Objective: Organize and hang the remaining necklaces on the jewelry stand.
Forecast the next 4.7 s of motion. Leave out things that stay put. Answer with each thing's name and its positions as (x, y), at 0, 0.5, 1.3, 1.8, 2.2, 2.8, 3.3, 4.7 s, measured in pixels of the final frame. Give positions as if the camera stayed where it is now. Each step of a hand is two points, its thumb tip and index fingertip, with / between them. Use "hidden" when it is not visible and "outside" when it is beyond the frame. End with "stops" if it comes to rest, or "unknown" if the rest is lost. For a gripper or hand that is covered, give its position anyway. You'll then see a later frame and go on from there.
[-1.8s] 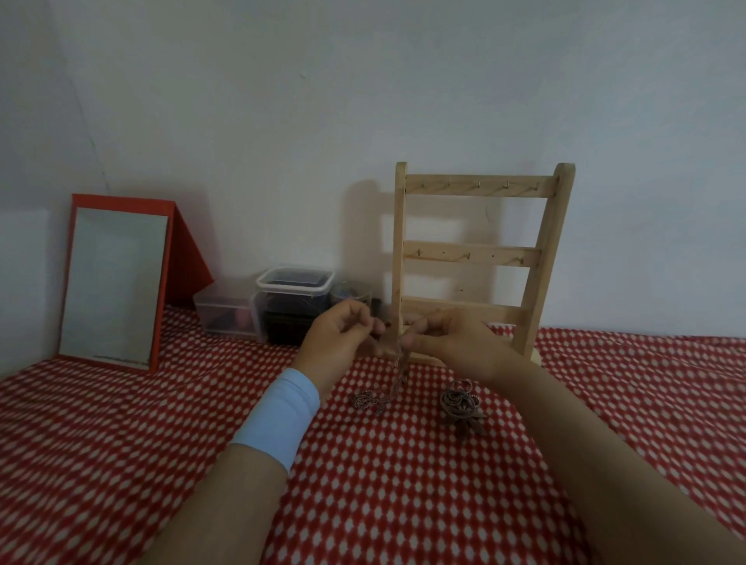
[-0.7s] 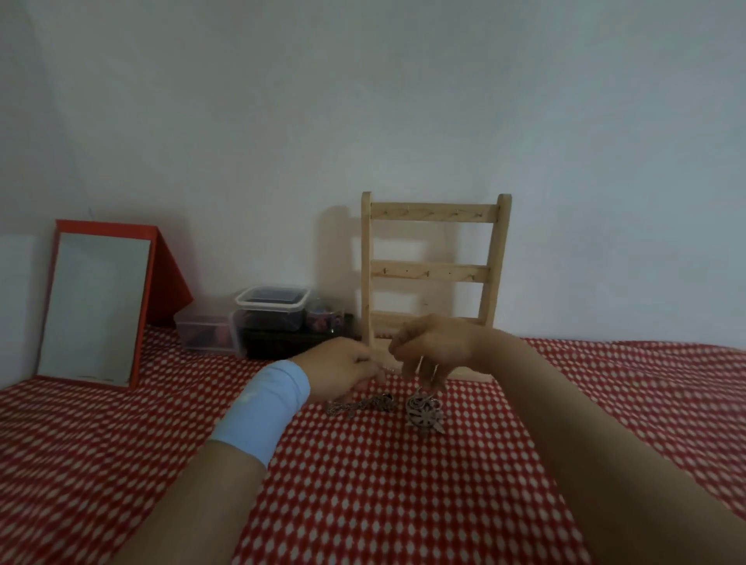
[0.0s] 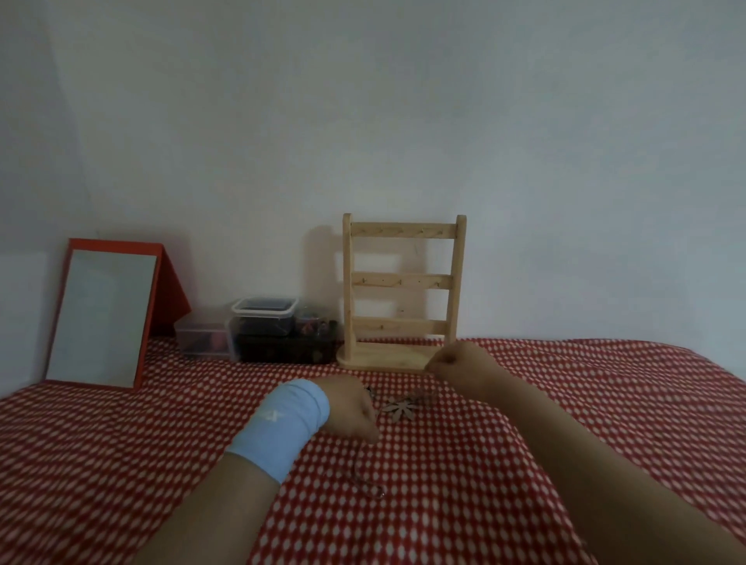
thin chain necklace with leaf pendant: (400, 411) (446, 440) (399, 418) (402, 415) (331, 468) (374, 424) (404, 412) (409, 404)
left hand: (385, 434)/(376, 434) (422, 424)/(421, 420) (346, 442)/(329, 426) (392, 447)/(395, 444) (346, 445)/(351, 444) (385, 373)/(388, 377) (417, 360)/(423, 376) (394, 350)/(400, 343)
right hand: (431, 366)/(430, 374) (470, 356)/(482, 374) (443, 438)/(443, 424) (419, 413)/(409, 414) (336, 458)/(345, 457) (399, 356)/(386, 417) (427, 332)/(418, 338) (409, 346)/(400, 336)

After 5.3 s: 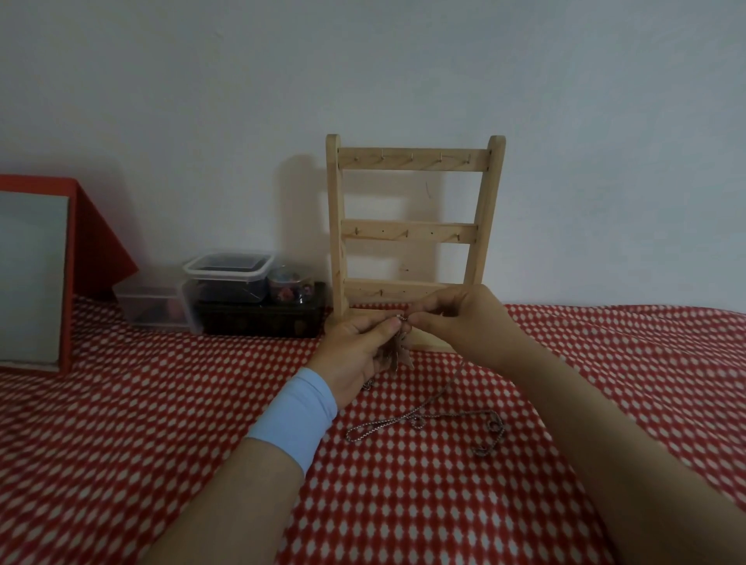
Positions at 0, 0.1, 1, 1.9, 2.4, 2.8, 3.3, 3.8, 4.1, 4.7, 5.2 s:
thin chain necklace with leaf pendant: (416, 398) (417, 399) (416, 398) (405, 394) (400, 393) (393, 377) stops
left hand: (398, 323)/(408, 318) (398, 324)/(408, 319) (402, 323)/(406, 320) (416, 278)/(432, 293) (384, 300)/(401, 289) (374, 288)/(381, 278) (370, 289)/(373, 309) (375, 295)/(375, 304) (378, 297)/(379, 304) (364, 296)/(372, 291) (371, 294)/(379, 304)
right hand: (411, 316)/(406, 317) (412, 316)/(408, 320) (412, 309)/(407, 321) (479, 467)/(466, 450) (420, 328)/(405, 326) (387, 286)/(376, 284) (378, 298)/(376, 291) (375, 300)/(371, 289) (380, 299)/(372, 289) (388, 291)/(380, 289) (379, 293)/(375, 285)

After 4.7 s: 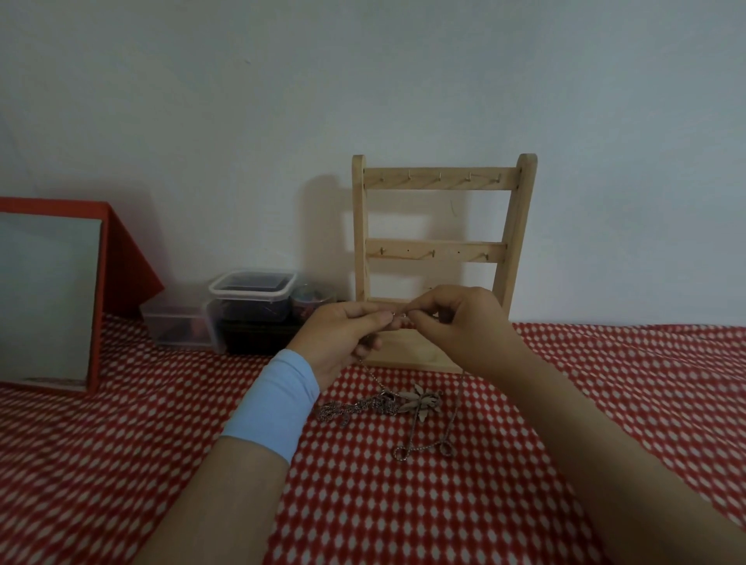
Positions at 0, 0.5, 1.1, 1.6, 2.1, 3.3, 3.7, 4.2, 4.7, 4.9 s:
left hand: (390, 318)/(398, 313) (398, 316)/(405, 327) (397, 315)/(405, 325) (389, 315)/(403, 311) (390, 315)/(396, 299) stops
right hand: (415, 312)/(406, 310) (406, 315)/(402, 307) (407, 318)/(400, 313) (414, 312)/(406, 305) (407, 310)/(397, 309) (410, 302)/(400, 305) (416, 296)/(405, 298) (412, 302)/(403, 309) (415, 296)/(405, 304) (420, 294)/(412, 300)

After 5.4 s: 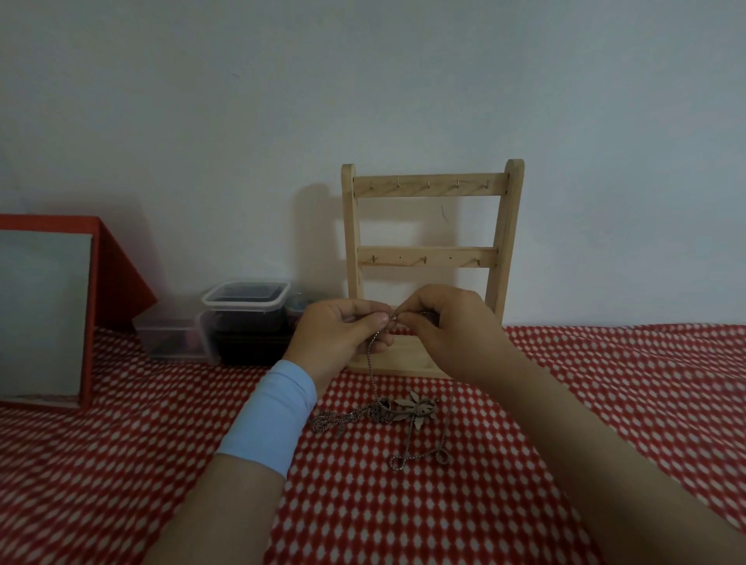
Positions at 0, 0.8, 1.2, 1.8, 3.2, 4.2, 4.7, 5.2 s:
left hand: (384, 319)/(390, 314) (383, 315)/(389, 305) (382, 311)/(391, 307) (386, 323)/(395, 312) (387, 326)/(398, 315) (384, 321)/(392, 306) (387, 314)/(398, 303) (369, 288)/(367, 314)
right hand: (400, 309)/(397, 317) (408, 303)/(401, 310) (401, 306)/(396, 312) (405, 308)/(399, 317) (400, 313)/(399, 322) (402, 308)/(395, 314) (406, 299)/(400, 304) (409, 304)/(415, 317)

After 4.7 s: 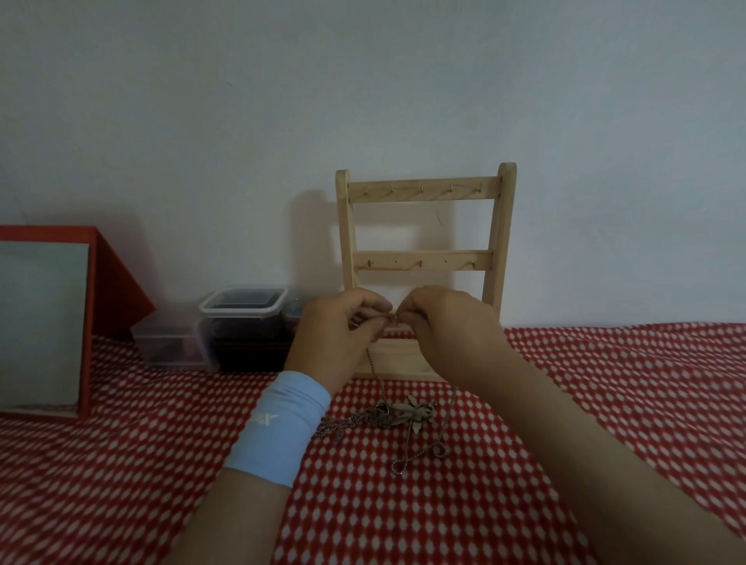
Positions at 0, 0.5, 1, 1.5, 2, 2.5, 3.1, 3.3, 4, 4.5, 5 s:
thin chain necklace with leaf pendant: (414, 415) (410, 413) (375, 357) (383, 329) (428, 369) (429, 442) (435, 490) (429, 501) (429, 478) (424, 468) (436, 492)
left hand: (382, 319)/(394, 307) (364, 294)/(362, 319) (288, 204)/(301, 192) (239, 184)/(247, 182) (361, 247)/(349, 211) (299, 349)/(306, 342) (421, 528)/(426, 505) (410, 490)/(421, 501) (383, 490)/(377, 489) (324, 349)/(316, 385) (352, 363)/(343, 377)
right hand: (402, 304)/(396, 308) (405, 308)/(411, 321) (431, 243)/(419, 300) (443, 239)/(450, 281) (395, 254)/(414, 272) (426, 325)/(415, 308) (454, 516)/(420, 471) (439, 518)/(413, 487) (446, 469)/(475, 487) (449, 491)/(482, 489) (375, 375)/(367, 394)

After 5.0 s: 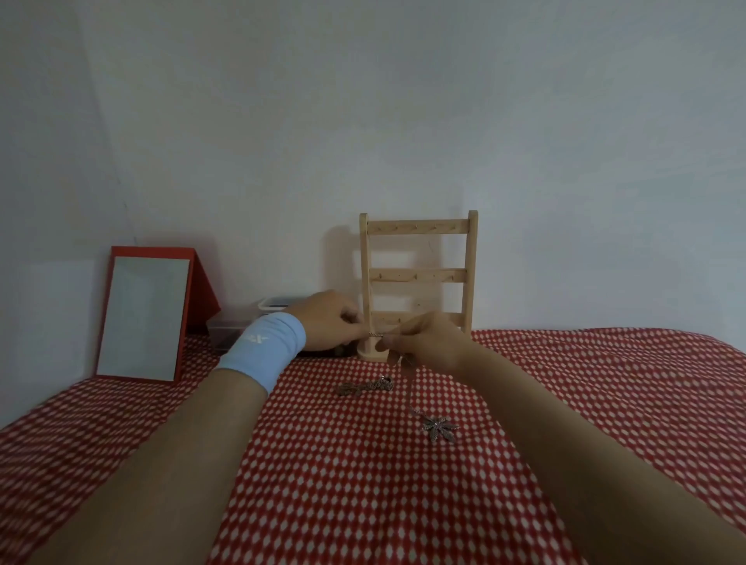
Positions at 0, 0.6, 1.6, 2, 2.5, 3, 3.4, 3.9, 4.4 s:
thin chain necklace with leaf pendant: (420, 405) (410, 374) (422, 317) (412, 328) (437, 277) (441, 262) (444, 285) (437, 294) (433, 298)
left hand: (371, 328)/(365, 338) (344, 292)/(342, 303) (415, 239)/(418, 231) (430, 244)/(425, 259) (406, 223)/(410, 228) (412, 219)/(415, 229) (419, 249)/(420, 261) (431, 277)/(432, 292) (430, 330)/(432, 335)
right hand: (384, 337)/(379, 349) (409, 280)/(403, 288) (408, 240)/(412, 220) (421, 255)/(440, 267) (468, 230)/(470, 239) (472, 212)/(467, 228) (460, 249)/(459, 260) (447, 289)/(445, 293) (443, 327)/(443, 331)

